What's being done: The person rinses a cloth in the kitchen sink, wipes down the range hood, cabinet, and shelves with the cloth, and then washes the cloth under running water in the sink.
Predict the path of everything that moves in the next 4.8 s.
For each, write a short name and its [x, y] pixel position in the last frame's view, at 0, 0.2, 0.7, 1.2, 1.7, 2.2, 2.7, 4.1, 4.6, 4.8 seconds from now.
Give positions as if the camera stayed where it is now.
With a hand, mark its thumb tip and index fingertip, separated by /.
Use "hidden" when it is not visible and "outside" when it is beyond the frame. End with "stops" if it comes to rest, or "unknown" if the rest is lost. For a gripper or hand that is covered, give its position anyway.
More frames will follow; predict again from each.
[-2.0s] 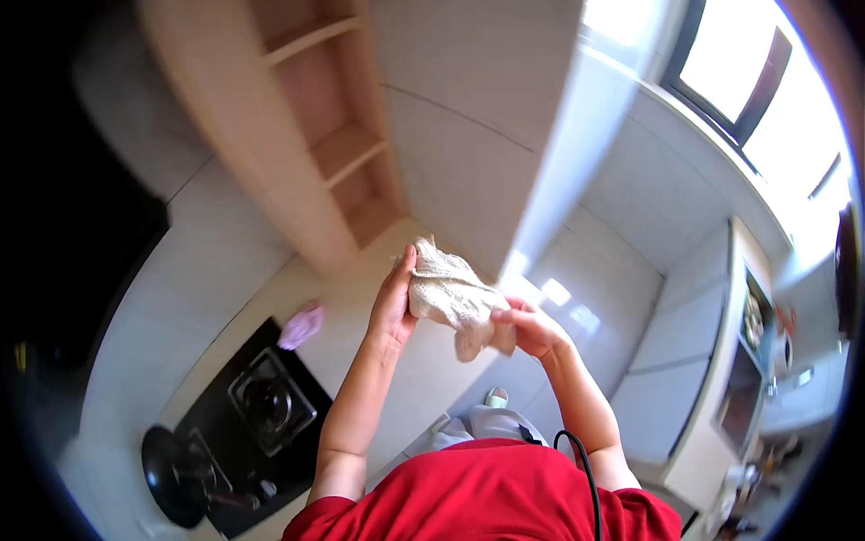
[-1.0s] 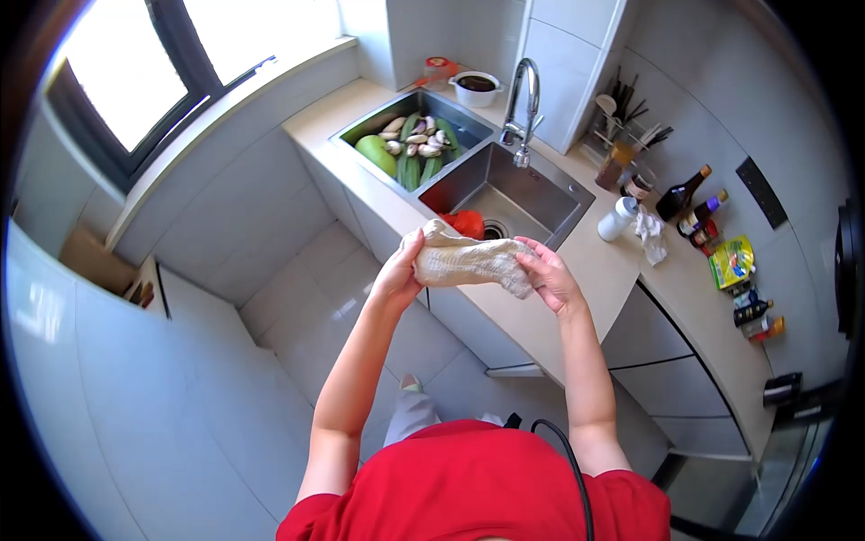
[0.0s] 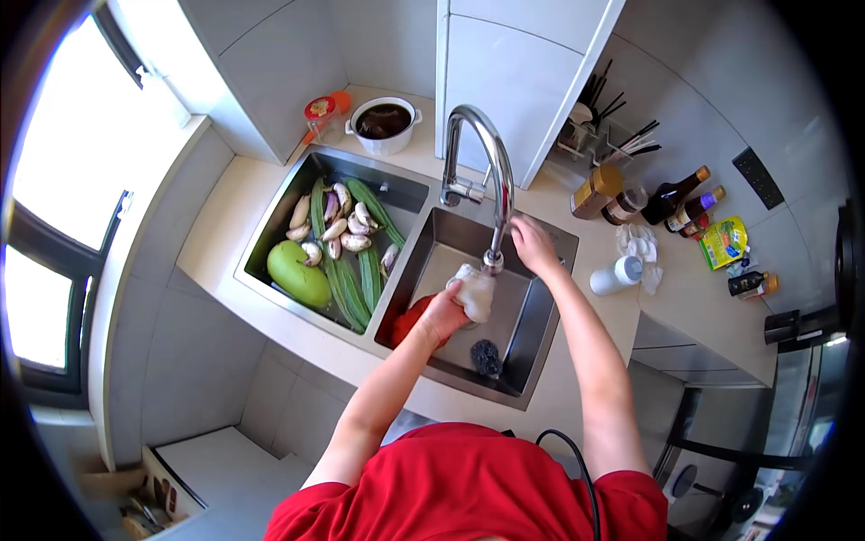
left hand: [458, 279]/[477, 279] [458, 266]/[476, 265] [462, 280]/[480, 278] [467, 282]/[477, 283] [474, 288]/[482, 284] [474, 296]/[481, 288] [467, 289]/[474, 290] [476, 301]/[482, 313] [476, 294]/[482, 297] [470, 295]/[472, 296]
right hand: [515, 231]/[514, 219] [476, 181]/[472, 165] [510, 269]/[513, 263] [465, 287]/[473, 289] [470, 285]/[482, 270] [483, 281]/[491, 277] [488, 277]/[490, 276] [477, 280]/[486, 278] [486, 289]/[500, 287] [492, 287]/[487, 298]

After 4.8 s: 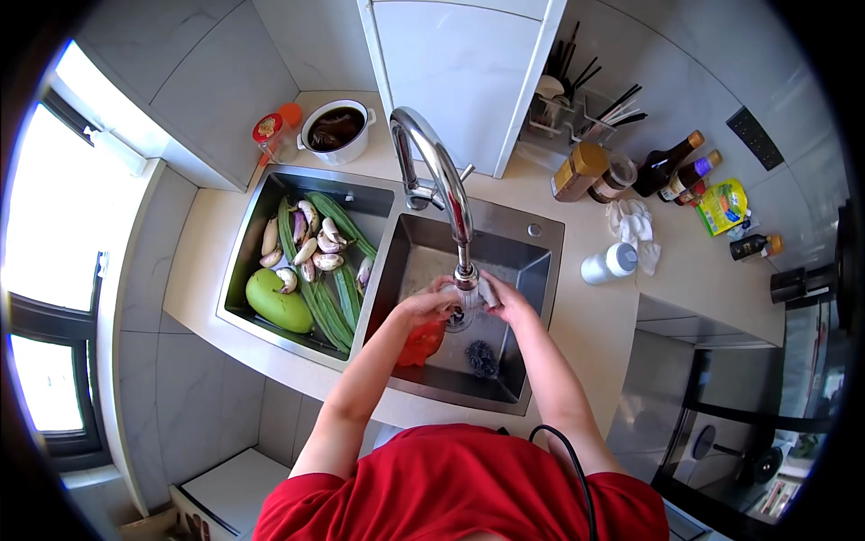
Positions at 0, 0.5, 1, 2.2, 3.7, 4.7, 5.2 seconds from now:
left hand: [458, 288]/[461, 288] [457, 282]/[463, 289] [453, 280]/[460, 281] [453, 306]/[450, 293] [445, 285]/[468, 305] [454, 281]/[474, 283] [451, 278]/[468, 284]
right hand: [483, 271]/[480, 282] [473, 289]/[467, 289] [472, 283]/[469, 276] [465, 323]/[472, 307] [482, 275]/[479, 267] [470, 299]/[479, 279] [456, 306]/[467, 290]

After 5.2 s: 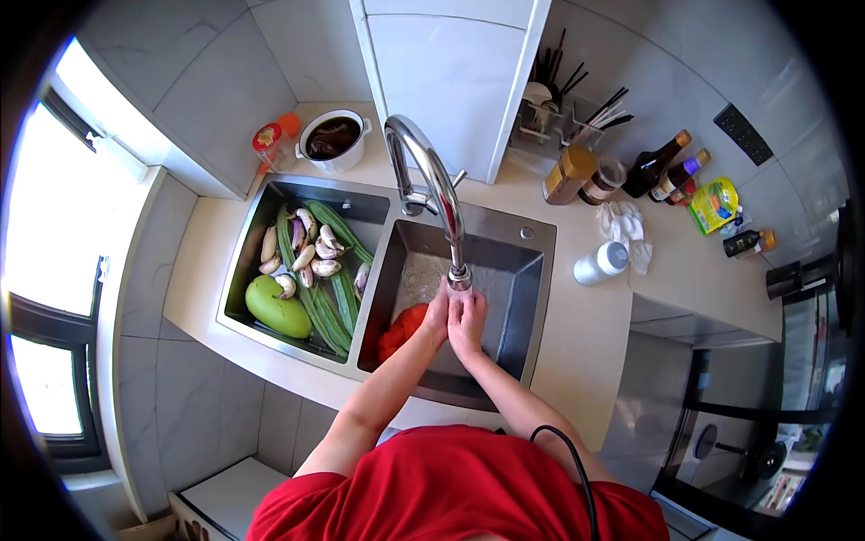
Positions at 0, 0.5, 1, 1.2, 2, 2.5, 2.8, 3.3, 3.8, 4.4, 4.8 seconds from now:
white cloth: [457, 296] [453, 305] [464, 305] [473, 306] [444, 320] [443, 327] [457, 309] [465, 299] [481, 282] [481, 292] [486, 288]
chrome gooseneck faucet: [428, 160] [428, 160] [428, 160] [428, 160] [429, 154] [451, 105] [462, 107] stops
left hand: [447, 278]/[464, 284] [442, 275]/[456, 283] [466, 279]/[474, 279] [470, 282]/[477, 282] [437, 297]/[445, 302] [434, 301]/[445, 307] [451, 287]/[464, 291] [459, 268]/[487, 242] [493, 262]/[498, 262] [493, 252]/[514, 224] [500, 263]/[507, 258]
right hand: [452, 306]/[463, 289] [457, 290]/[461, 279] [490, 275]/[482, 265] [484, 231]/[478, 222] [443, 258]/[457, 241] [503, 187]/[509, 180] [476, 294]/[451, 301] [481, 293]/[449, 300] [460, 296]/[465, 294] [487, 283]/[457, 296] [461, 307]/[471, 311]

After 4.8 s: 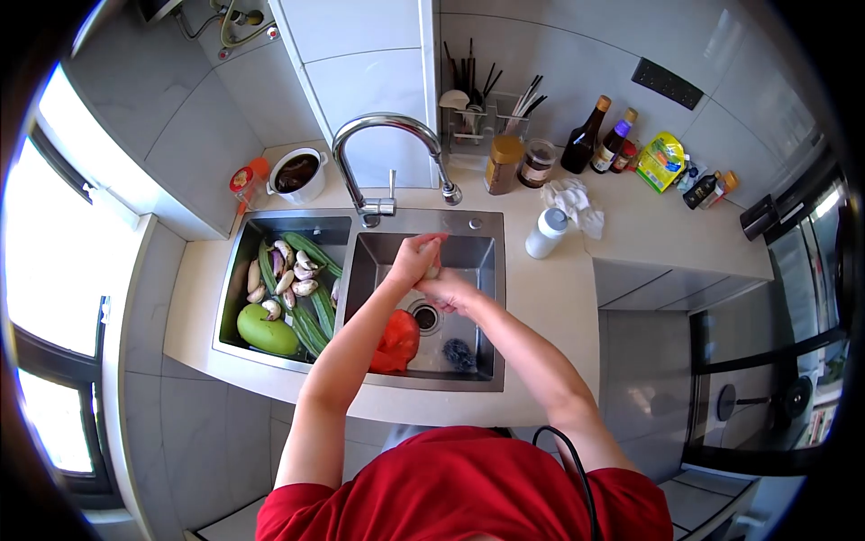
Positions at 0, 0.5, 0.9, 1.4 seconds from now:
white cloth: [432, 266] [427, 284] [422, 298] [413, 300]
left hand: [440, 242]/[448, 239] [439, 280]/[438, 291] [435, 277]/[420, 293] [396, 303]/[399, 295]
right hand: [412, 285]/[422, 289] [429, 323]/[434, 323] [415, 314]/[425, 287] [405, 318]/[417, 303]

